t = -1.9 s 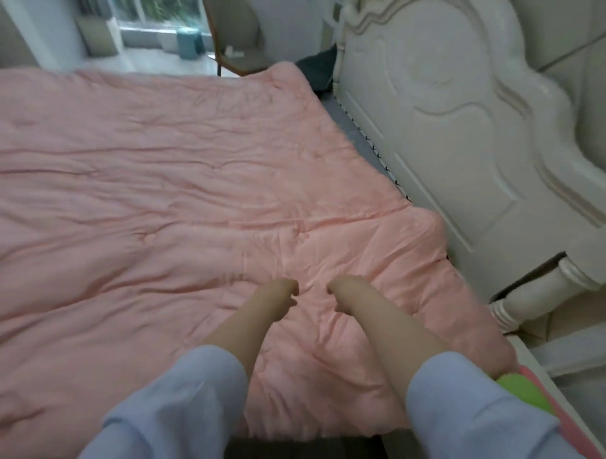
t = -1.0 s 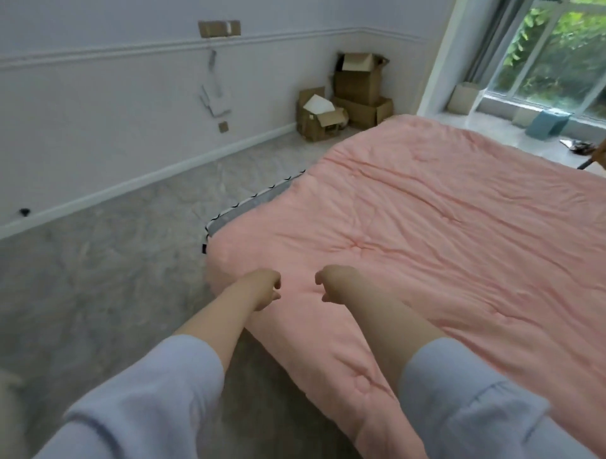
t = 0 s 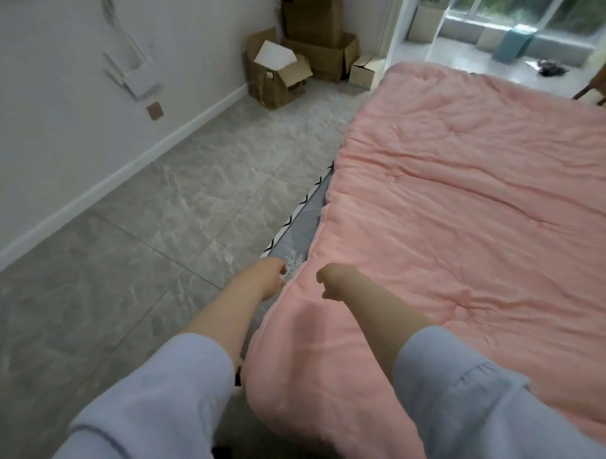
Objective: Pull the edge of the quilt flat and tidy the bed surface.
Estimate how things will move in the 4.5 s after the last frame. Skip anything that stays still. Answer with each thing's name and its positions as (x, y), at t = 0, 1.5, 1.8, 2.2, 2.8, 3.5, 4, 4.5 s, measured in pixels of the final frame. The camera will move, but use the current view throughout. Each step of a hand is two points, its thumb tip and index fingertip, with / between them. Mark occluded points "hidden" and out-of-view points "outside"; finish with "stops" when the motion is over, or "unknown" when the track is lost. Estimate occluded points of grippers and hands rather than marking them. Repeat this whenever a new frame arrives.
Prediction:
pink quilt: (483, 222) (392, 241) (364, 222) (328, 191) (367, 145) (399, 146) (395, 115) (426, 86)
left hand: (282, 279)/(281, 271) (297, 287)/(301, 294) (269, 277)/(272, 285) (239, 250)/(247, 258) (288, 174)/(297, 185) (336, 168)/(340, 174) (312, 142)/(310, 147) (330, 96)/(342, 97)
right hand: (324, 291)/(323, 277) (276, 331)/(280, 332) (240, 323)/(246, 326) (200, 293)/(212, 298) (265, 207)/(278, 207) (322, 179)/(327, 186) (301, 164)/(310, 169) (346, 114)/(354, 117)

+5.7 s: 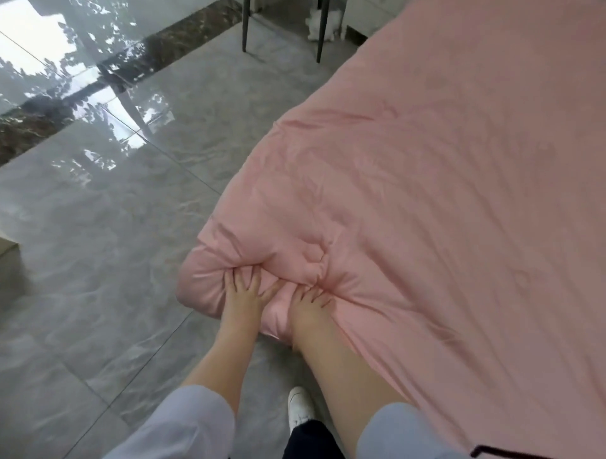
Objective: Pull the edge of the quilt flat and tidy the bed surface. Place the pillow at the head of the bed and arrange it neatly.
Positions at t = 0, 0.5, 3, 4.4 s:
pink quilt: (454, 189) (440, 207) (576, 176) (576, 176)
left hand: (266, 294)/(284, 270) (209, 318)/(209, 313) outside outside
right hand: (288, 333)/(301, 313) (243, 326)/(256, 327) outside outside

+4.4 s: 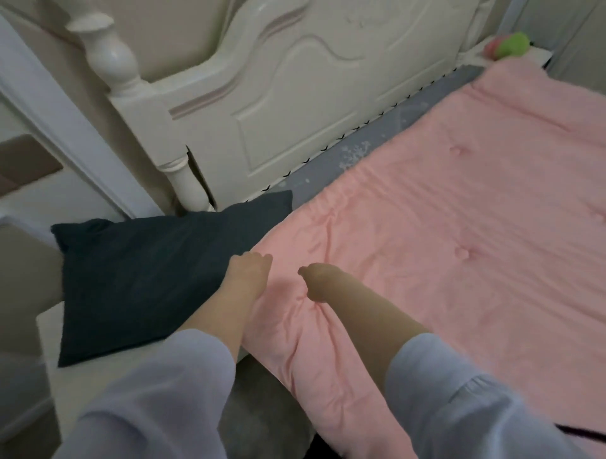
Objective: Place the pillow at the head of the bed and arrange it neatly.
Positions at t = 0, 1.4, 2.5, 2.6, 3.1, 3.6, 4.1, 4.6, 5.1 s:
pink quilt: (483, 256) (490, 281) (414, 194) stops
dark green pillow: (161, 274) (161, 274) (161, 274) (161, 274) (190, 256) (175, 252) (127, 204) (100, 100) (379, 141)
left hand: (253, 270)/(263, 261) (180, 270)/(217, 247) (152, 218)/(162, 202) (159, 229)/(167, 206) (172, 249)/(179, 221) (157, 222)/(165, 212) (85, 175)/(92, 159) (18, 57)/(24, 25) (334, 136)/(352, 90)
right hand: (311, 288)/(304, 271) (201, 313)/(221, 273) (227, 219)/(223, 195) (228, 220)/(225, 194) (237, 230)/(241, 198) (235, 201)/(238, 197) (201, 138)/(199, 130) outside (562, 7)/(538, 23)

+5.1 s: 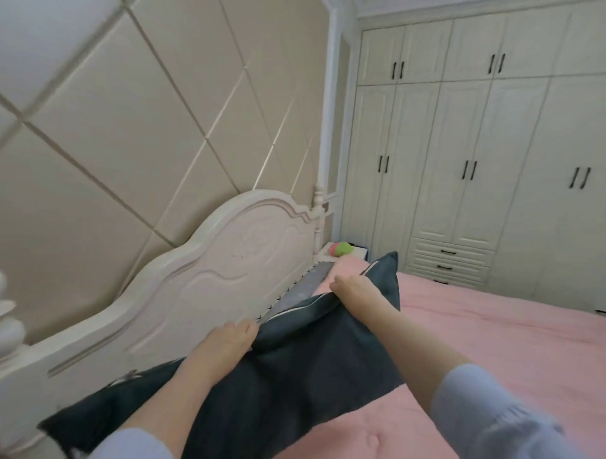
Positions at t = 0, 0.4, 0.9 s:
dark green pillow: (270, 379) (344, 320) (319, 336)
left hand: (235, 375)/(244, 343) (310, 311)/(307, 305) (302, 297)/(303, 295)
right hand: (342, 288)/(336, 291) (360, 250)/(354, 253) (338, 294)/(333, 292)

